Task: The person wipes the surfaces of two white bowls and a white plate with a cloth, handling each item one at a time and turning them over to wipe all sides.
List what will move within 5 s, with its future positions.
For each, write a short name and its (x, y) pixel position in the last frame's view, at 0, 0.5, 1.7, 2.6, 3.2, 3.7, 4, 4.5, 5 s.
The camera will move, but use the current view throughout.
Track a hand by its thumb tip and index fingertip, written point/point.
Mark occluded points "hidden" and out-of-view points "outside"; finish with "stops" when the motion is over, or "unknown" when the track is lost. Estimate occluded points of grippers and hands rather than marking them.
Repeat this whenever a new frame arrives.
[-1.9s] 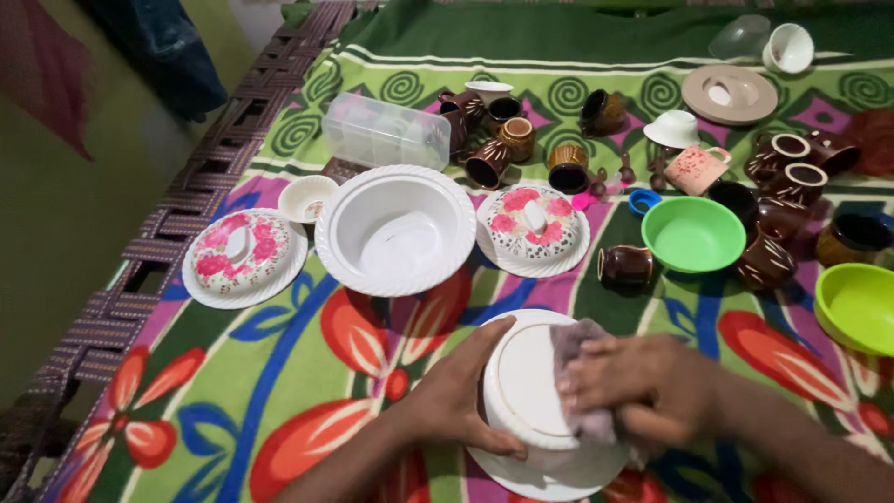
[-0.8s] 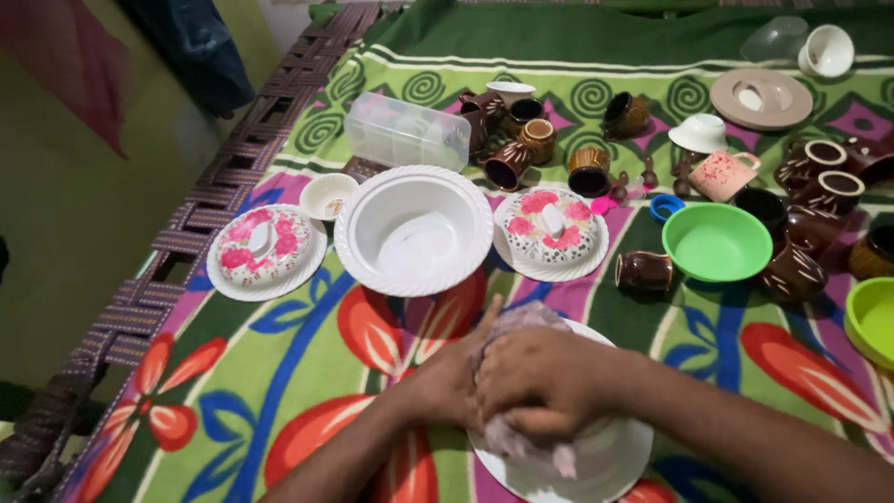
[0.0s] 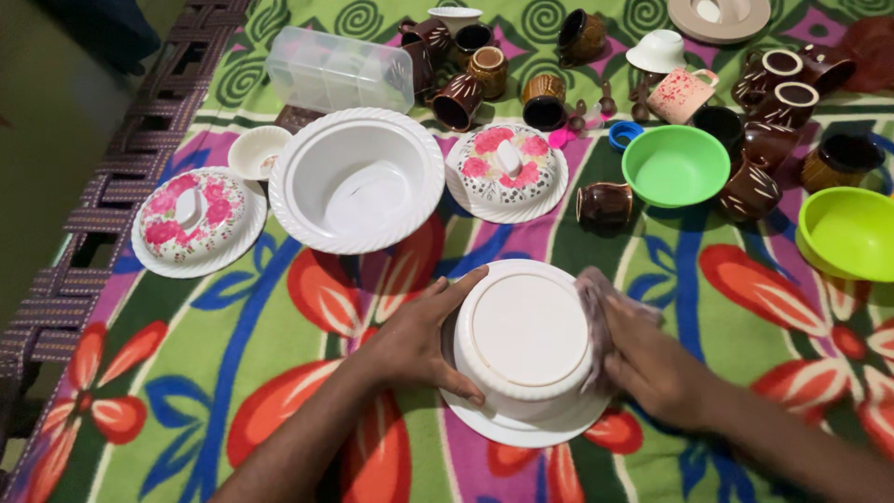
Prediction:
white plastic serving bowl: (527, 349) (534, 357) (523, 352) (530, 359) (536, 364) (549, 383) (550, 375) (545, 374) (565, 378)
mauve wiping cloth: (603, 319) (513, 333) (609, 346) (542, 300) (638, 368) (652, 337) (658, 345) (651, 345) (692, 329)
left hand: (477, 405)/(483, 268) (468, 381)/(486, 293) (478, 405)/(486, 266) (479, 408)/(452, 245) (480, 427)/(478, 257) (555, 465)/(609, 301) (553, 451)/(600, 308) (552, 445)/(592, 310) (550, 439)/(576, 283)
right hand: (611, 362)/(605, 298) (484, 400)/(442, 363) (616, 389)/(611, 313) (526, 284)/(503, 259) (670, 399)/(647, 330) (685, 316)/(655, 290) (688, 324)/(651, 293) (654, 362)/(643, 307) (716, 305)/(681, 290)

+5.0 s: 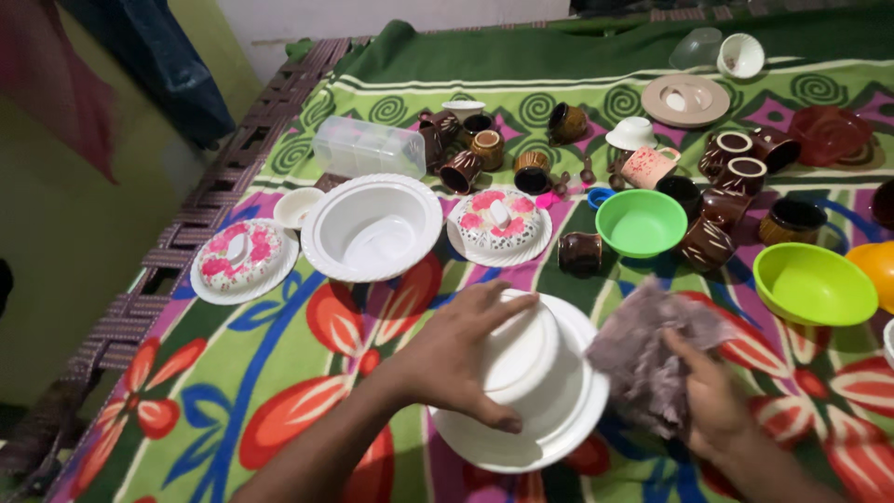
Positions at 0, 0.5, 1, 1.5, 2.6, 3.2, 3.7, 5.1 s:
white plastic serving bowl: (520, 377) (504, 388) (482, 388) (507, 375) (497, 378) (514, 403) (524, 407) (525, 356)
mauve wiping cloth: (651, 355) (552, 341) (550, 361) (536, 407) (588, 373) (546, 338) (578, 363) (577, 309)
left hand: (506, 430)/(530, 298) (467, 420)/(508, 294) (457, 429)/(504, 305) (468, 438)/(505, 316) (477, 446)/(456, 322) (497, 427)/(460, 341) (497, 431)/(463, 361) (513, 343)/(496, 278)
right hand: (668, 331)/(640, 321) (574, 352)/(560, 323) (510, 425)/(496, 375) (509, 450)/(483, 413) (585, 367)/(556, 344) (533, 332)/(509, 327) (575, 361)/(541, 343) (585, 302)/(571, 294)

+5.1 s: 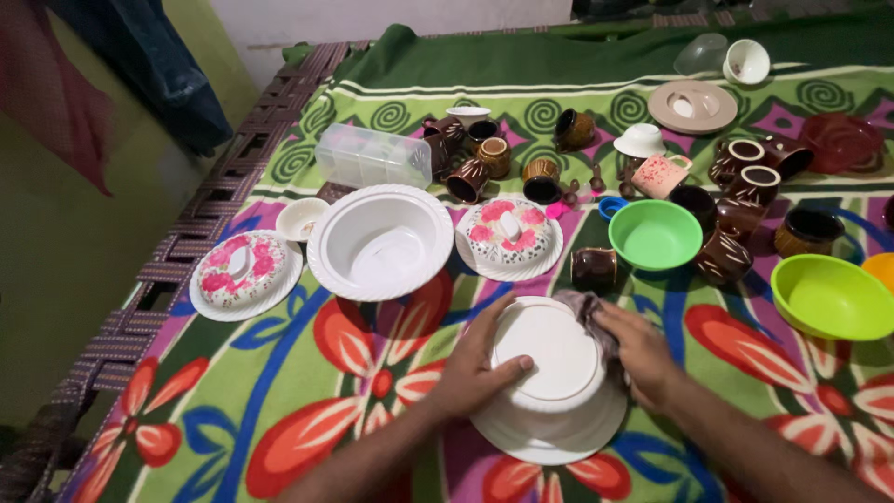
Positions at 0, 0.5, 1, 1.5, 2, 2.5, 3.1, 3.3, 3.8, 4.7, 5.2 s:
white plastic serving bowl: (546, 374) (584, 431) (559, 415) (557, 413) (560, 420) (559, 404) (556, 408) (546, 412) (549, 408) (554, 431) (550, 415)
mauve wiping cloth: (594, 321) (544, 348) (615, 369) (628, 375) (646, 391) (582, 328) (575, 326) (598, 350) (571, 393) (529, 365) (541, 350)
left hand: (533, 361)/(513, 292) (536, 389)/(548, 348) (550, 453)/(490, 375) (546, 456)/(482, 374) (559, 470)/(482, 386) (512, 400)/(475, 333) (519, 393)/(497, 317) (509, 391)/(505, 327) (511, 472)/(507, 336) (492, 483)/(512, 359) (497, 476)/(503, 339)
right hand: (603, 315)/(586, 305) (563, 363)/(542, 347) (637, 399)/(617, 376) (634, 390)/(603, 373) (667, 409)/(650, 392) (604, 326)/(588, 319) (582, 338)/(563, 324) (612, 395)/(588, 364) (553, 485)/(521, 452) (523, 408)/(489, 385) (548, 358)/(525, 341)

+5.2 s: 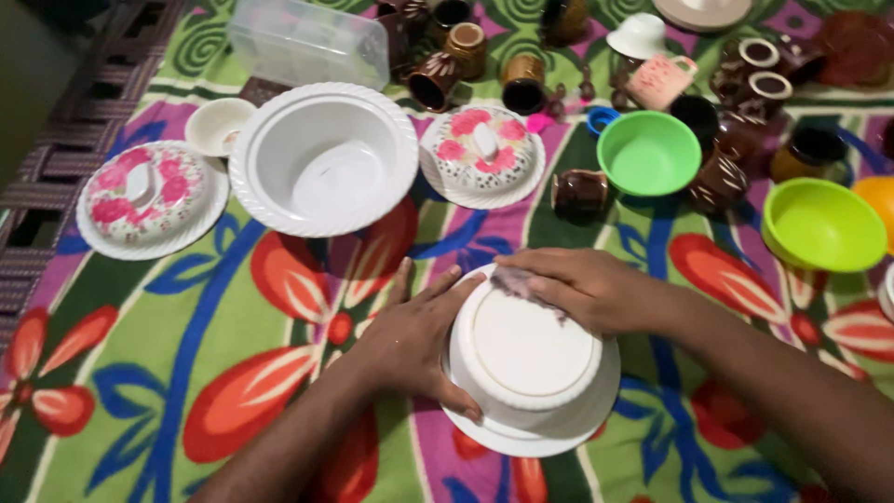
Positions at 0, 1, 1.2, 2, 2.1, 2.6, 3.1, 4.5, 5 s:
white plastic serving bowl: (531, 358) (529, 342) (525, 342) (519, 342) (522, 343) (526, 345) (538, 340) (577, 348) (563, 345)
mauve wiping cloth: (522, 286) (498, 421) (542, 421) (629, 339) (625, 336) (592, 274) (664, 383) (673, 304) (626, 303)
left hand: (474, 422)/(478, 274) (469, 407)/(479, 267) (468, 412)/(469, 267) (469, 410)/(467, 265) (474, 411)/(474, 267) (471, 410)/(482, 268) (494, 409)/(445, 288) (530, 376)/(546, 297) (514, 382)/(529, 312)
right hand: (530, 296)/(503, 275) outside/(464, 502) (582, 497)/(523, 496) (631, 397)/(607, 342) (629, 370)/(603, 324) (600, 310)/(575, 273) (716, 349)/(693, 313) (614, 252)/(580, 163) (567, 260)/(518, 210)

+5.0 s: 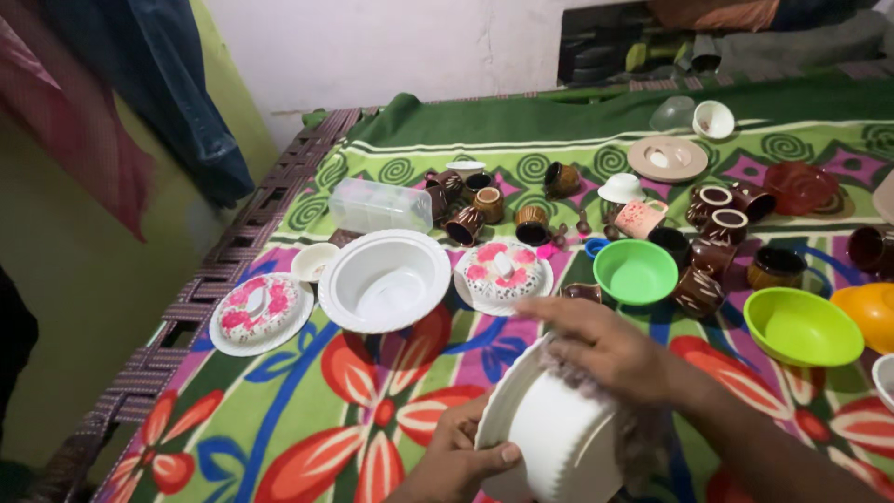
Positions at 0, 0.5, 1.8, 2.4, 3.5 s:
white plastic serving bowl: (556, 426) (563, 444) (522, 443) (522, 432) (533, 403)
mauve wiping cloth: (603, 391) (613, 401) (567, 411) (589, 364) (581, 408)
left hand: (516, 454)/(529, 401) (490, 446)/(526, 402) (423, 440)/(501, 405) (446, 448)/(459, 422) (479, 413)/(499, 403)
right hand: (552, 356)/(515, 321) (582, 393)/(585, 368) (561, 386)/(549, 378) (593, 368)/(582, 345) (542, 450)/(516, 418)

